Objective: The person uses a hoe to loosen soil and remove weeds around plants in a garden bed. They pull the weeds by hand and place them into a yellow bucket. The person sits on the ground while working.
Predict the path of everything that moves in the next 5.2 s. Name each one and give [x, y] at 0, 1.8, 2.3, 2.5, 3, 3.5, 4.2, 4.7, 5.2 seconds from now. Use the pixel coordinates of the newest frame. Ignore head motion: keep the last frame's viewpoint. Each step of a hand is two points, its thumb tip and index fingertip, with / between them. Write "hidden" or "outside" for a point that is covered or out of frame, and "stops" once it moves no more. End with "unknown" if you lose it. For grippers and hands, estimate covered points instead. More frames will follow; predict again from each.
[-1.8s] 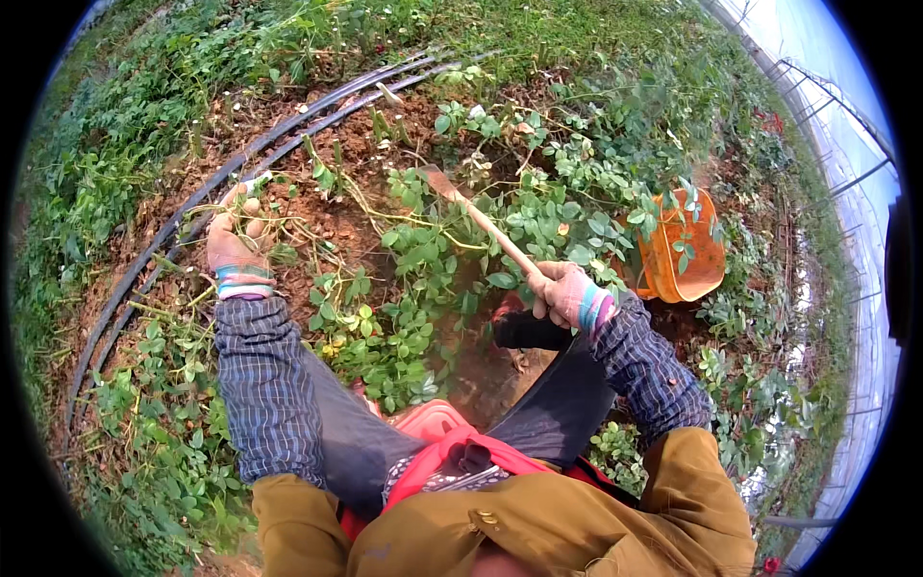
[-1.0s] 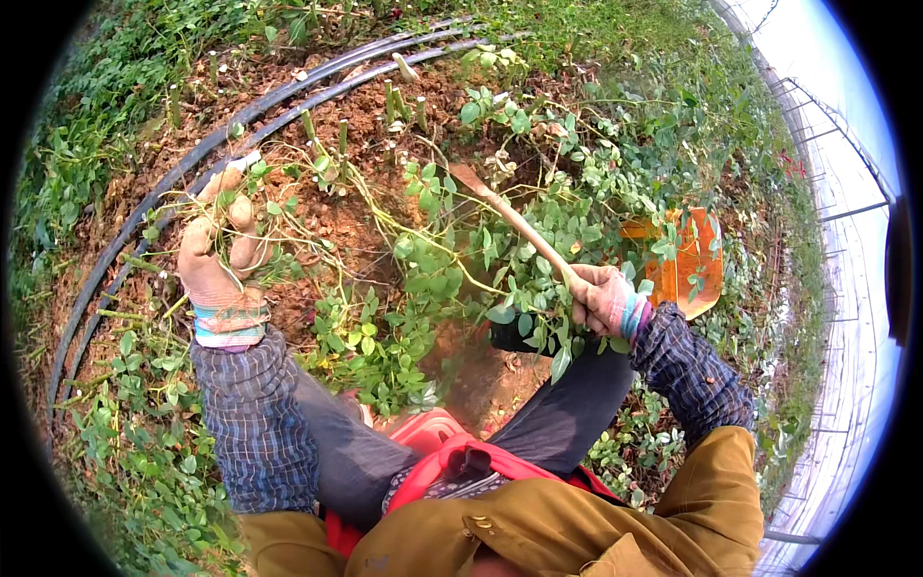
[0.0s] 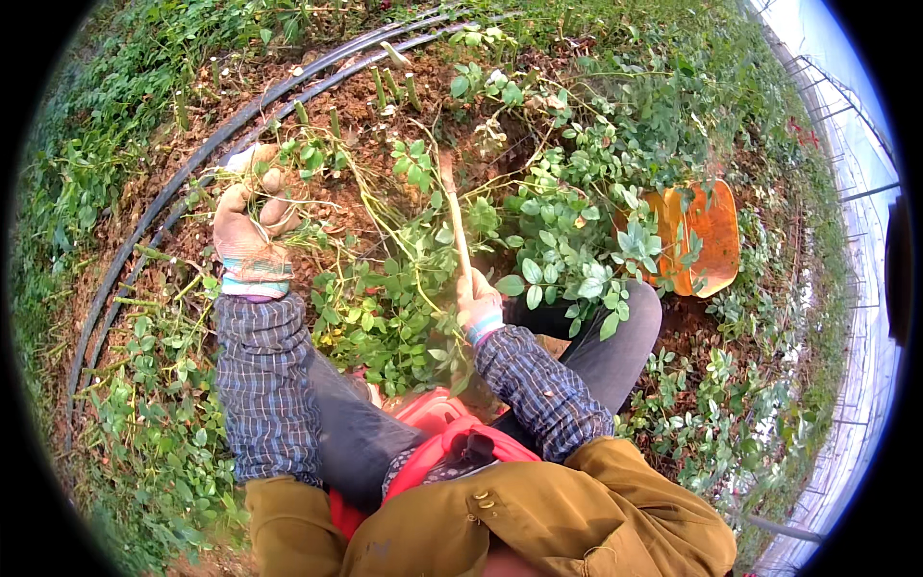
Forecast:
small wooden-handled hoe: [459, 231] [465, 194] stops
bunch of weeds with roots: [263, 195] [250, 190] [260, 187] [269, 184] [261, 185] [264, 185] [277, 178] [280, 176] [330, 182]
left hand: [251, 180]/[266, 151] [245, 187]/[268, 159] [250, 182]/[281, 155] [262, 176]/[293, 154] [255, 179]/[280, 151] [259, 176]/[279, 151] [277, 170]/[298, 148] [277, 169]/[295, 147] [303, 167]/[325, 154]
right hand: [460, 276]/[463, 268] [446, 122]/[461, 118] [447, 125]/[459, 123] [450, 123]/[465, 121] [449, 125]/[457, 124] [458, 121]/[466, 123] [444, 126]/[447, 125] [446, 121]/[452, 124] [376, 131]/[389, 135]

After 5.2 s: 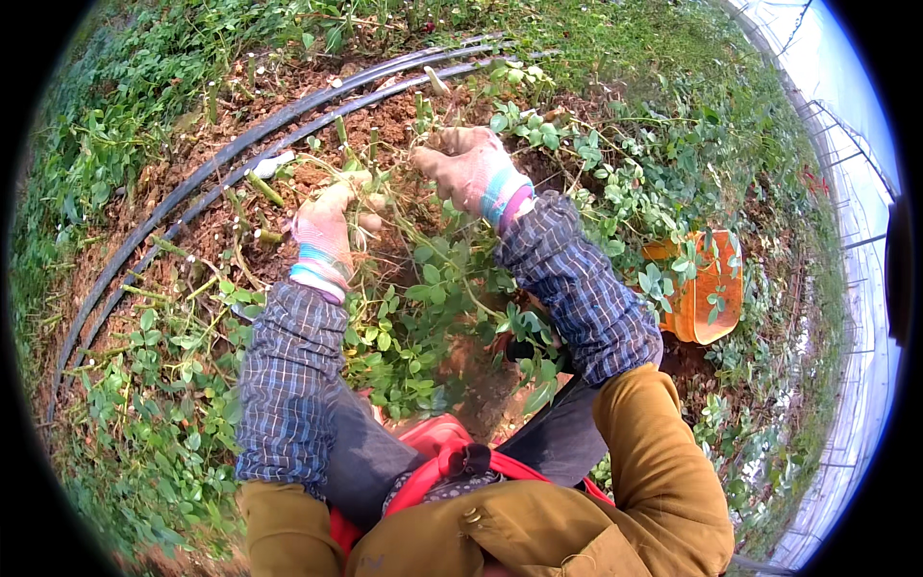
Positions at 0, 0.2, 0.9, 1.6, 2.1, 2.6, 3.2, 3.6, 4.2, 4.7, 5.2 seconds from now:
small wooden-handled hoe: [497, 231] [497, 231] [522, 248] [504, 219] [595, 284] [693, 405] [680, 456] [711, 404] [790, 265] [761, 261] [780, 280]
bunch of weeds with roots: [361, 202] [355, 195] [253, 197] [271, 221] [362, 70] [783, 177] [769, 261] [666, 279] [666, 279] [666, 279] hidden
yellow-orange plastic bucket: [698, 286] [698, 286] [698, 286] [698, 286] [698, 286] [698, 286] [698, 286] [698, 286] [698, 286] [698, 286] [678, 260]
left hand: [334, 183]/[356, 172] [349, 165]/[369, 182] [212, 184]/[229, 172] [250, 164]/[265, 148] outside [864, 203]/[850, 207] [831, 292]/[820, 296] [721, 276]/[714, 257] [783, 277]/[780, 319] [772, 292]/[762, 292] [785, 267]/[780, 262]
right hand: [412, 156]/[422, 160] [360, 225]/[375, 219] [534, 273]/[531, 253] [537, 302]/[521, 305] [614, 392]/[599, 384] [693, 486]/[676, 484] [681, 510]/[662, 515] [724, 445]/[706, 451] [803, 301]/[794, 295] [749, 333]/[733, 338] [683, 312]/[675, 317]

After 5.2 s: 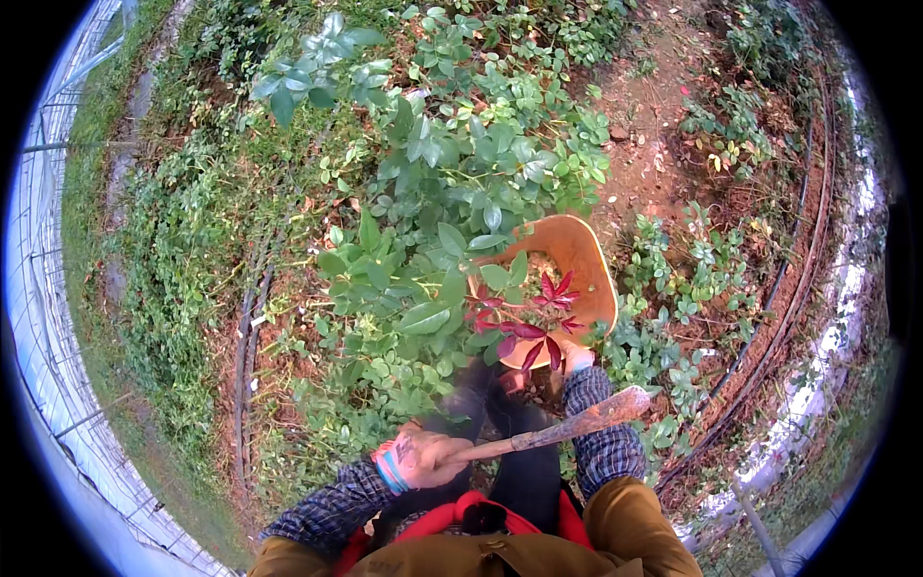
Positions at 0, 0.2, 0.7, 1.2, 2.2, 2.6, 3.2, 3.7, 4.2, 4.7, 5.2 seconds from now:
small wooden-handled hoe: [519, 441] [483, 413] [224, 287] [483, 27] outside [450, 3] [417, 18] outside [403, 24] [395, 18] outside
yellow-orange plastic bucket: [548, 288] [576, 258] [729, 60] [659, 48] stops
clump of leafy green weeds: hidden hidden hidden hidden hidden [339, 44] [341, 69] [306, 114] [333, 85] [325, 93] [329, 122]
left hand: [461, 461]/[471, 448] [424, 454]/[424, 441] [276, 316]/[282, 305] [599, 39]/[592, 34] outside [384, 48]/[356, 32] [358, 62]/[357, 72] [313, 117]/[309, 109] [337, 96]/[335, 94] [321, 98]/[323, 104] [355, 112]/[334, 140]
right hand: [570, 343]/[566, 345] [611, 298]/[604, 303] [767, 126]/[763, 133] [646, 42]/[631, 67] outside outside outside outside [424, 2]/[432, 5] outside outside

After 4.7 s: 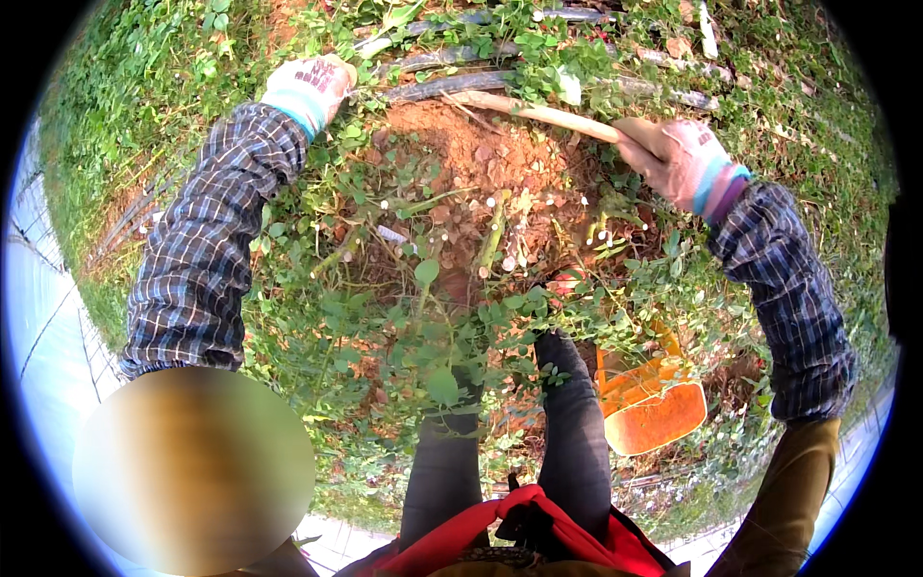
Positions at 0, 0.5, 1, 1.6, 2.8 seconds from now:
small wooden-handled hoe: [548, 115] [614, 146] [592, 135] [590, 141] [566, 172]
clump of leafy green weeds: [358, 58] [322, 120] [304, 114] [344, 126] [319, 129]
left hand: [332, 84]/[333, 86] [352, 160]/[310, 149] [290, 138]/[283, 141] [342, 160]/[326, 158] [315, 161]/[315, 163]
right hand: [632, 148]/[627, 137] [709, 173]/[699, 151] [673, 152]/[675, 157] [668, 164]/[668, 149] [655, 196]/[668, 207]

